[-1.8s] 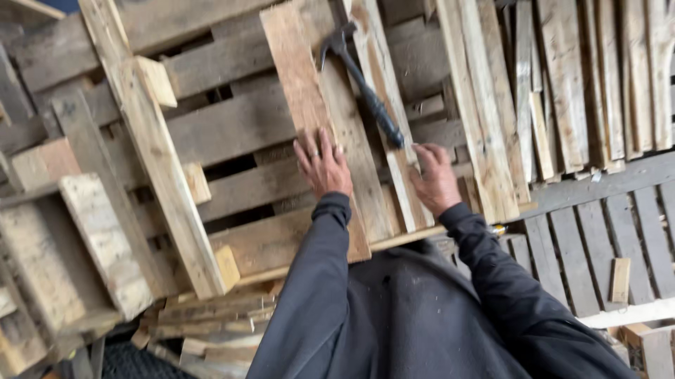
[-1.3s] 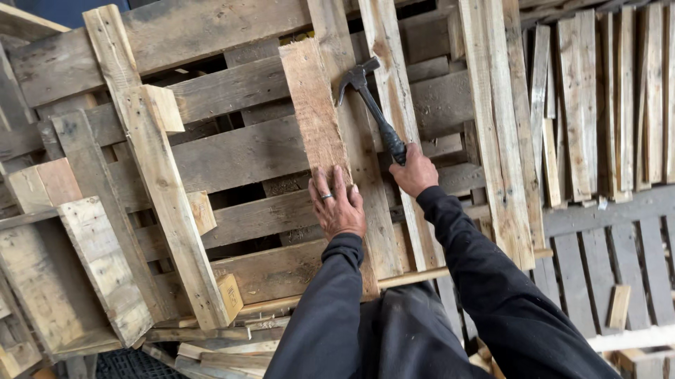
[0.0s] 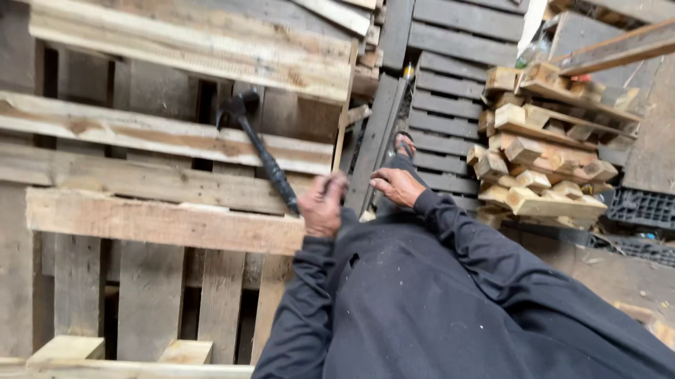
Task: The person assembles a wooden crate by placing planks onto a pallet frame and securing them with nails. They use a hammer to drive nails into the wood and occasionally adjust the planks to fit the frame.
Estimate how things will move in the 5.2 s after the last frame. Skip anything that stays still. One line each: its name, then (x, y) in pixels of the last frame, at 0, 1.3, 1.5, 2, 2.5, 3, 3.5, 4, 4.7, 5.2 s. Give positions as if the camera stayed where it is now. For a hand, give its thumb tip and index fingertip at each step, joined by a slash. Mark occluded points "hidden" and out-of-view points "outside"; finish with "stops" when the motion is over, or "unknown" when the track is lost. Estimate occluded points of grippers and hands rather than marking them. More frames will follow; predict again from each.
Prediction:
left hand: (339, 179)/(339, 176) outside outside outside outside outside outside outside outside outside
right hand: (374, 182)/(373, 178) outside outside outside outside outside outside outside outside outside

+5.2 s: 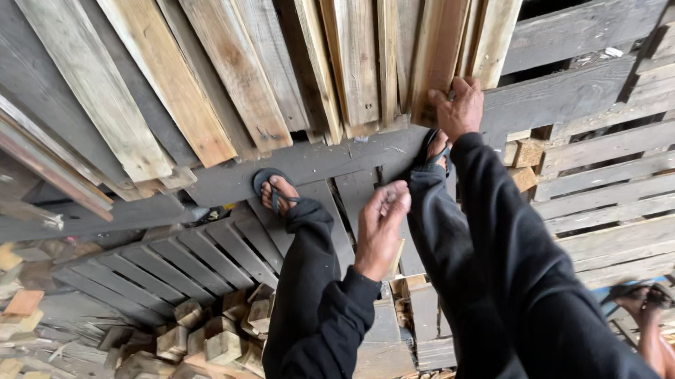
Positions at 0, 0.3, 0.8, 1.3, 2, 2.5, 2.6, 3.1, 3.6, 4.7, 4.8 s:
brown wooden plank: hidden hidden (420, 19) (436, 217) (513, 195) (441, 13) (321, 37) outside stops
orange-streaked plank with a grey patch: (441, 53) (406, 15) (461, 12) (480, 271) (574, 255) (476, 15) (346, 82) (288, 41) outside hidden hidden
left hand: (406, 194)/(408, 184) (416, 181)/(418, 169) (391, 181)/(394, 166) (487, 333)/(399, 263) (546, 269)/(487, 239) (404, 98)/(379, 99) (397, 70)/(371, 73) (387, 113)/(401, 100) (375, 239)/(400, 202) unknown
right hand: (424, 72)/(444, 66) (356, 78)/(417, 20) (407, 133)/(408, 98) outside outside (472, 262)/(474, 207) (380, 227)/(398, 142) (421, 286)/(428, 201) (394, 254)/(409, 180) unknown

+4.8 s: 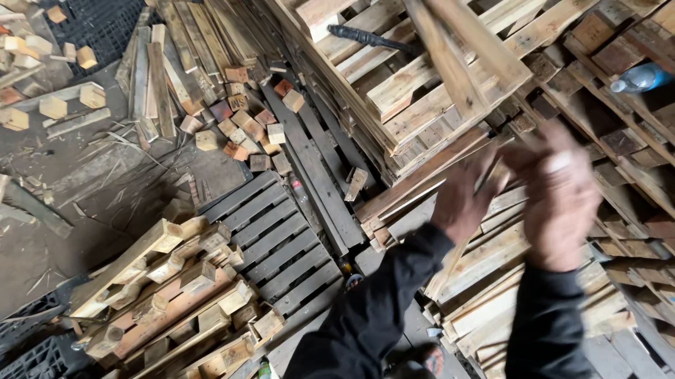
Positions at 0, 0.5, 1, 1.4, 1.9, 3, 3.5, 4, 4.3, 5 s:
tan plank with nail holes: (445, 58) (445, 58) (445, 58) (445, 58) (445, 58) (403, 47) (309, 35) (309, 57) (310, 59) (322, 57)
left hand: (496, 188)/(484, 156) (402, 363)/(397, 360) (329, 238)/(332, 225) (314, 96)/(320, 85) (346, 69)/(355, 43) (383, 48)/(413, 40) (299, 59)/(332, 37) (294, 65)/(321, 45) (289, 69)/(316, 51) (302, 69)/(330, 45)
right hand: (542, 169)/(522, 152) (399, 352)/(389, 338) (378, 168)/(375, 160) (375, 124)/(385, 107) (368, 152)/(374, 133) (437, 147)/(449, 147) (382, 150)/(397, 145) (362, 181)/(377, 176) (369, 157)/(378, 159) (382, 157)/(387, 160)

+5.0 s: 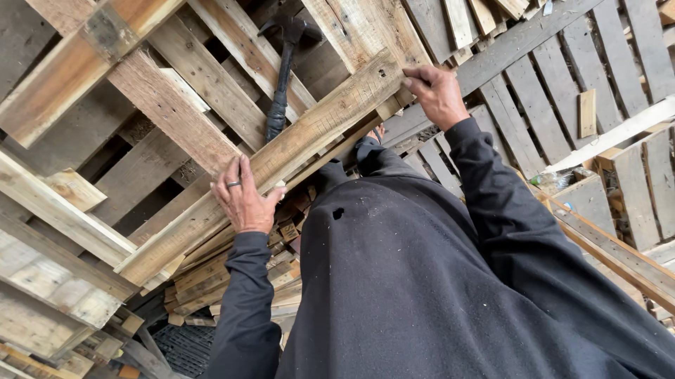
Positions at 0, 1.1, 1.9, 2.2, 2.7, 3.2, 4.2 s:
tan plank with nail holes: (266, 166) (267, 192) (269, 196) (269, 196) (264, 189) (274, 140) (274, 140)
pale wooden stringer with blocks: (343, 32) (343, 32) (335, 10) outside stops
left hand: (280, 189)/(244, 157) (390, 126)/(370, 83) (390, 123)/(375, 82) (391, 128)/(375, 78) (394, 119)/(376, 70) (305, 95)/(268, 69) (56, 319)/(46, 320)
right hand: (407, 82)/(405, 74) (395, 48)/(389, 44) (355, 51)/(353, 40) (414, 105)/(410, 102) (412, 93)/(411, 89) (392, 51)/(394, 36) (66, 262)/(37, 265)

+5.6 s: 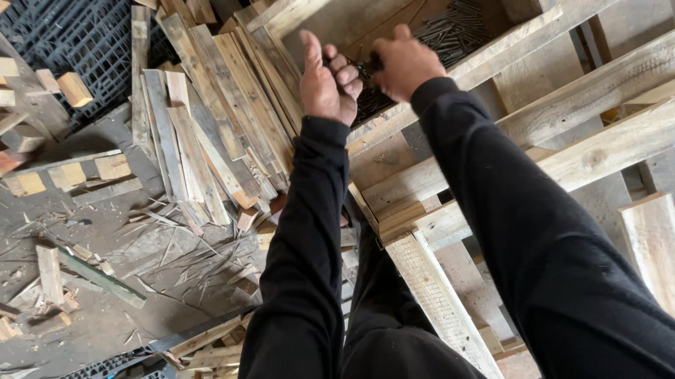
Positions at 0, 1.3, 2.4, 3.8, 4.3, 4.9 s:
tan plank with nail holes: (443, 305) (443, 305) (443, 305) (443, 305) (443, 305) (420, 318)
handful of nails: (353, 72) (386, 82) outside outside outside hidden
left hand: (300, 37)/(328, 58) (363, 53)/(386, 52) outside outside outside outside
right hand: (380, 73)/(380, 48) (468, 116)/(463, 115) outside outside outside outside

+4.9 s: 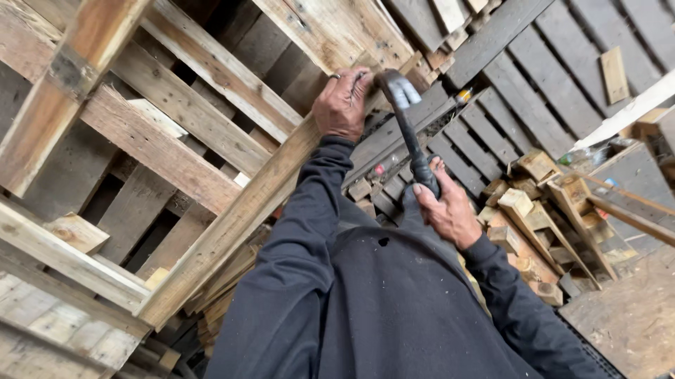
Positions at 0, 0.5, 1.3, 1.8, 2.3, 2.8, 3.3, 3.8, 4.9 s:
black claw hammer: (409, 137) (462, 126) (469, 128) (468, 130) (465, 115) (425, 116) (404, 105) (219, 209) (135, 258)
tan plank with nail holes: (258, 200) (260, 201) (258, 198) (252, 199) (248, 203) (242, 209) (222, 198) (222, 198) (213, 201)
handful of nails: hidden hidden (326, 69) hidden hidden hidden hidden (192, 286) hidden
left hand: (369, 77)/(366, 71) (381, 80)/(378, 72) (336, 69)/(338, 57) (322, 57)/(326, 45) (325, 56)/(325, 47) (336, 48)/(338, 57) (250, 126)/(255, 116) (177, 294)/(179, 289) (150, 274)/(144, 278)
right hand: (416, 189)/(419, 184) (444, 194)/(441, 188) (438, 173)/(442, 171) (459, 169)/(449, 169) (434, 142)/(436, 150) (428, 145)/(433, 157) (409, 159)/(414, 157) (251, 218)/(268, 208) (158, 261)/(178, 235)

